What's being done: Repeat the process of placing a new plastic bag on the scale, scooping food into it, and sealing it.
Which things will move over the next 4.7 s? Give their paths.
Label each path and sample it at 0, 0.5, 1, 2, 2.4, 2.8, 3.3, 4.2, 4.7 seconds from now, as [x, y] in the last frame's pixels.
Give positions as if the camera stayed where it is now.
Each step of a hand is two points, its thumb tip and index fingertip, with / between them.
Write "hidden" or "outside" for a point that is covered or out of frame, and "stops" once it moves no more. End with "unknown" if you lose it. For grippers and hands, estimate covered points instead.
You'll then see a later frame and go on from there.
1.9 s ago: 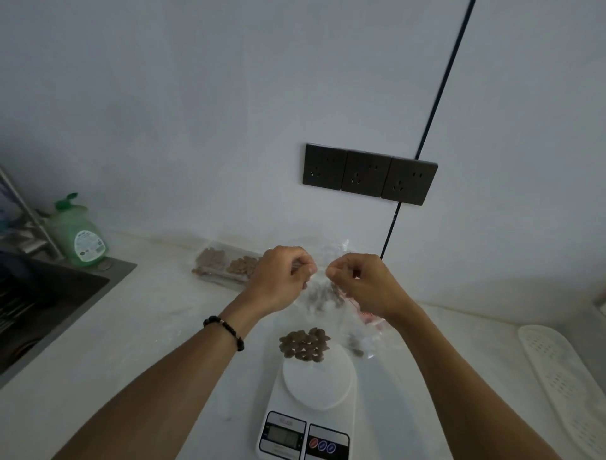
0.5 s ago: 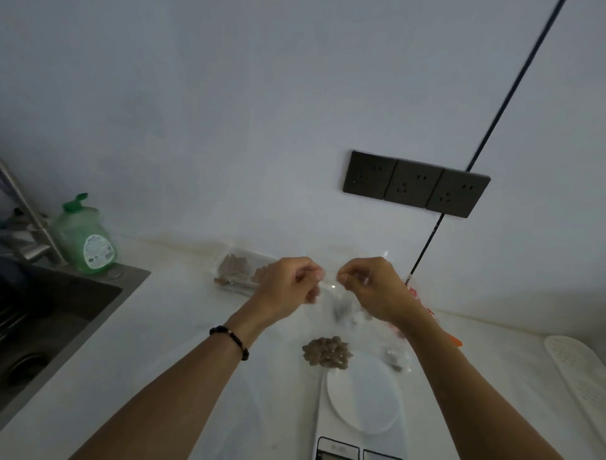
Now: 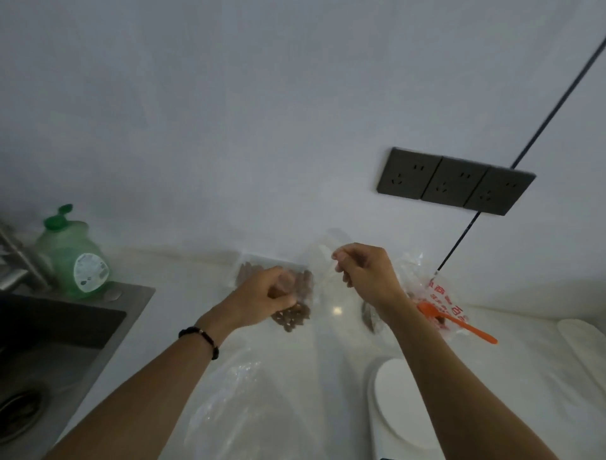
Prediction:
clear zip bag with a large portion of brown food: [305, 287] [284, 285] [277, 283] [258, 268] stops
small clear zip bag: hidden hidden hidden hidden [574, 393] [596, 370] [520, 368] [412, 402] [415, 405]
left hand: [295, 297]/[295, 287] [264, 275]/[262, 254] [263, 290]/[264, 272] [572, 417]/[560, 377] [573, 415]/[554, 381] [579, 386]/[560, 369] [474, 369]/[470, 358] [360, 383]/[357, 365] [362, 377]/[345, 355]
right hand: [342, 254]/[333, 259] [312, 282]/[307, 284] [313, 276]/[328, 269] [592, 397]/[599, 384] [581, 417]/[601, 398] [605, 406]/outside [568, 384]/[562, 380] [468, 432]/[475, 444] [481, 413]/[483, 419]

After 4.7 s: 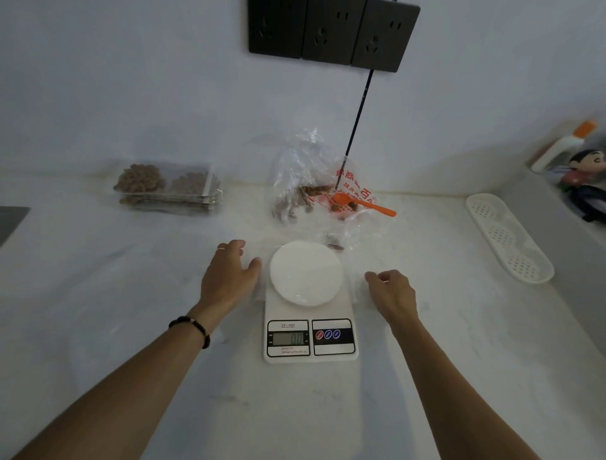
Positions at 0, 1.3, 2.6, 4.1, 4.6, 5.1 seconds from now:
small clear zip bag: [306, 276] [306, 276] [306, 276] [323, 233] [329, 221] [314, 204]
left hand: [256, 259]/[243, 243] [281, 386]/[262, 348] [291, 367]/[271, 330] [349, 261]/[326, 169] [360, 232]/[342, 181] [314, 221]/[304, 156]
right hand: [371, 273]/[376, 281] [333, 368]/[340, 340] [346, 349]/[352, 327] [330, 217]/[336, 226] [342, 214]/[341, 220] [347, 194]/[355, 177]

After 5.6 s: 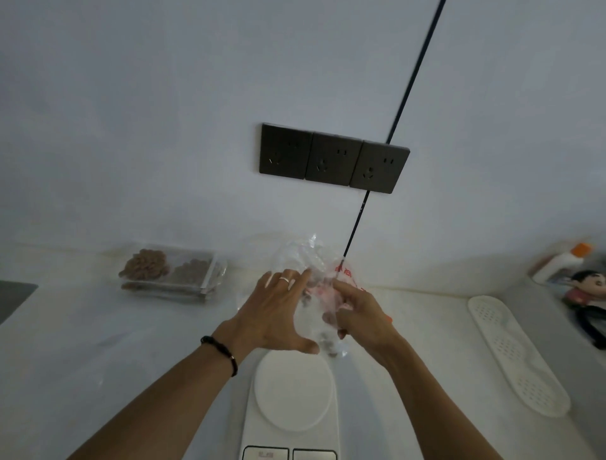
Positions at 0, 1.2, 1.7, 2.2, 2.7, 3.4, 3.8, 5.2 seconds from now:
small clear zip bag: [305, 308] [308, 307] [311, 308] [366, 305] [353, 290] [342, 300] [337, 295] [359, 292]
orange plastic spoon: [388, 318] [360, 299] [362, 294] [428, 275] [453, 285] [407, 306] [381, 301] [414, 283]
left hand: [322, 343]/[311, 262] [316, 326]/[316, 284] [316, 327]/[318, 288] [370, 325]/[372, 292] [365, 316]/[362, 281] [353, 321]/[363, 283] [351, 316]/[360, 274] [385, 306]/[363, 277]
right hand: [328, 320]/[315, 287] [364, 303]/[360, 300] [377, 302]/[379, 306] [450, 276]/[445, 278] [465, 282]/[459, 275] [420, 314]/[410, 321] [392, 312]/[386, 308] [445, 293]/[432, 284]

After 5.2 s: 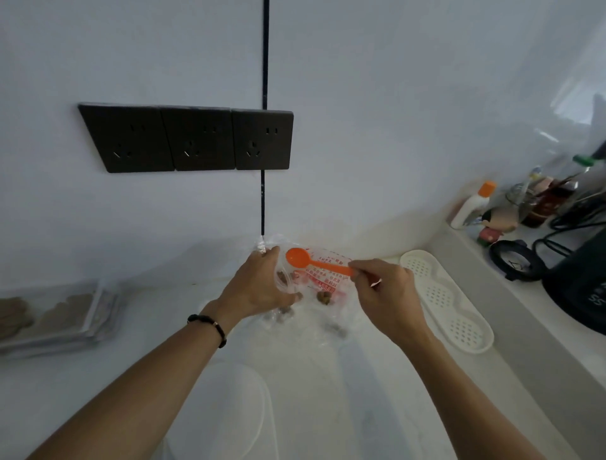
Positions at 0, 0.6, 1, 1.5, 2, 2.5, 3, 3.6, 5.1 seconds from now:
small clear zip bag: [275, 289] [255, 295] [254, 294] [253, 293] [267, 296] [261, 294] [254, 291] [247, 293] [252, 295]
orange plastic spoon: [329, 267] [324, 292] [302, 285] [317, 285] [314, 282] [322, 276] [326, 277] [293, 289] [306, 272]
left hand: [305, 298]/[280, 270] [283, 310]/[266, 253] [286, 308]/[263, 256] [284, 306]/[265, 258] [296, 305]/[278, 273] [291, 307]/[269, 278] [288, 306]/[262, 265] [281, 305]/[258, 272] [281, 301]/[259, 254]
right hand: [361, 270]/[348, 263] [340, 291]/[334, 299] [318, 292]/[314, 290] [337, 297]/[329, 290] [345, 280]/[328, 282] [351, 280]/[337, 273] [340, 280]/[333, 290] [307, 292]/[301, 290] [329, 274]/[319, 272]

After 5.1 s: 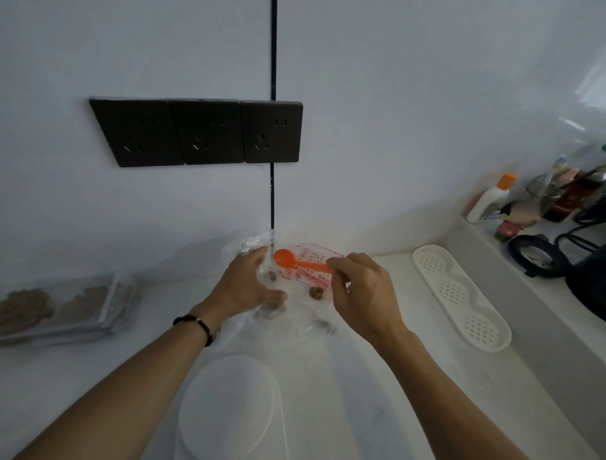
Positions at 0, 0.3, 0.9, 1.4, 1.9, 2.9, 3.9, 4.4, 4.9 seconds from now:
small clear zip bag: [261, 289] [250, 296] [246, 301] [234, 301] [228, 295] [246, 299] [251, 377] [270, 404] [248, 405]
orange plastic spoon: [315, 267] [326, 271] [310, 297] [282, 300] [283, 294] [288, 282] [357, 390] [368, 440] [368, 440]
left hand: [291, 295]/[268, 249] [281, 313]/[254, 264] [268, 320]/[251, 263] [259, 316]/[250, 270] [255, 307]/[242, 269] [270, 312]/[248, 258] [279, 383]/[246, 299] [313, 415]/[281, 307] [242, 448]/[240, 344]
right hand: [339, 269]/[329, 267] [354, 271]/[338, 269] [322, 292]/[315, 300] [301, 300]/[292, 305] [302, 300]/[292, 298] [318, 289]/[305, 283] [393, 383]/[381, 390] [285, 373]/[278, 376] [306, 393]/[292, 401]

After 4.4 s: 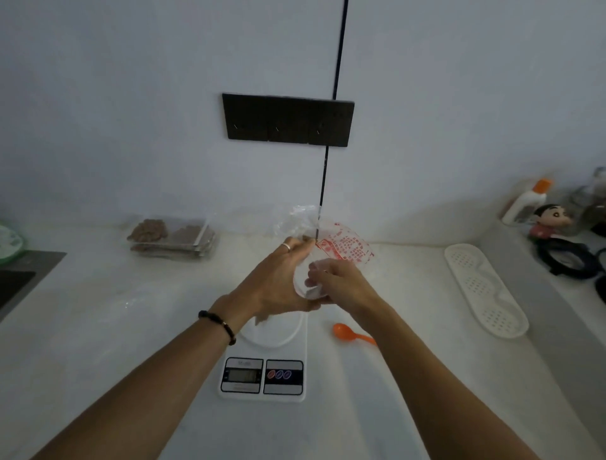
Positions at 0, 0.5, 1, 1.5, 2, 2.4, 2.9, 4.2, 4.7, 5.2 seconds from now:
small clear zip bag: [299, 286] [284, 303] [278, 311] [269, 320] [269, 320] [269, 320] [285, 312] [267, 273] [256, 278] [220, 271]
left hand: [326, 302]/[316, 233] [275, 331]/[284, 268] [270, 325]/[268, 284] [231, 383]/[223, 341] [233, 401]/[224, 348] [241, 391]/[232, 341] [282, 341]/[277, 303] [265, 228]/[266, 236] [246, 228]/[250, 234] [223, 218]/[223, 224]
right hand: [312, 274]/[307, 277] [325, 306]/[314, 307] [346, 312]/[350, 302] [291, 367]/[301, 331] [291, 381]/[303, 343] [291, 376]/[304, 341] [322, 325]/[343, 308] [283, 233]/[281, 243] [273, 233]/[271, 242] [236, 219]/[232, 228]

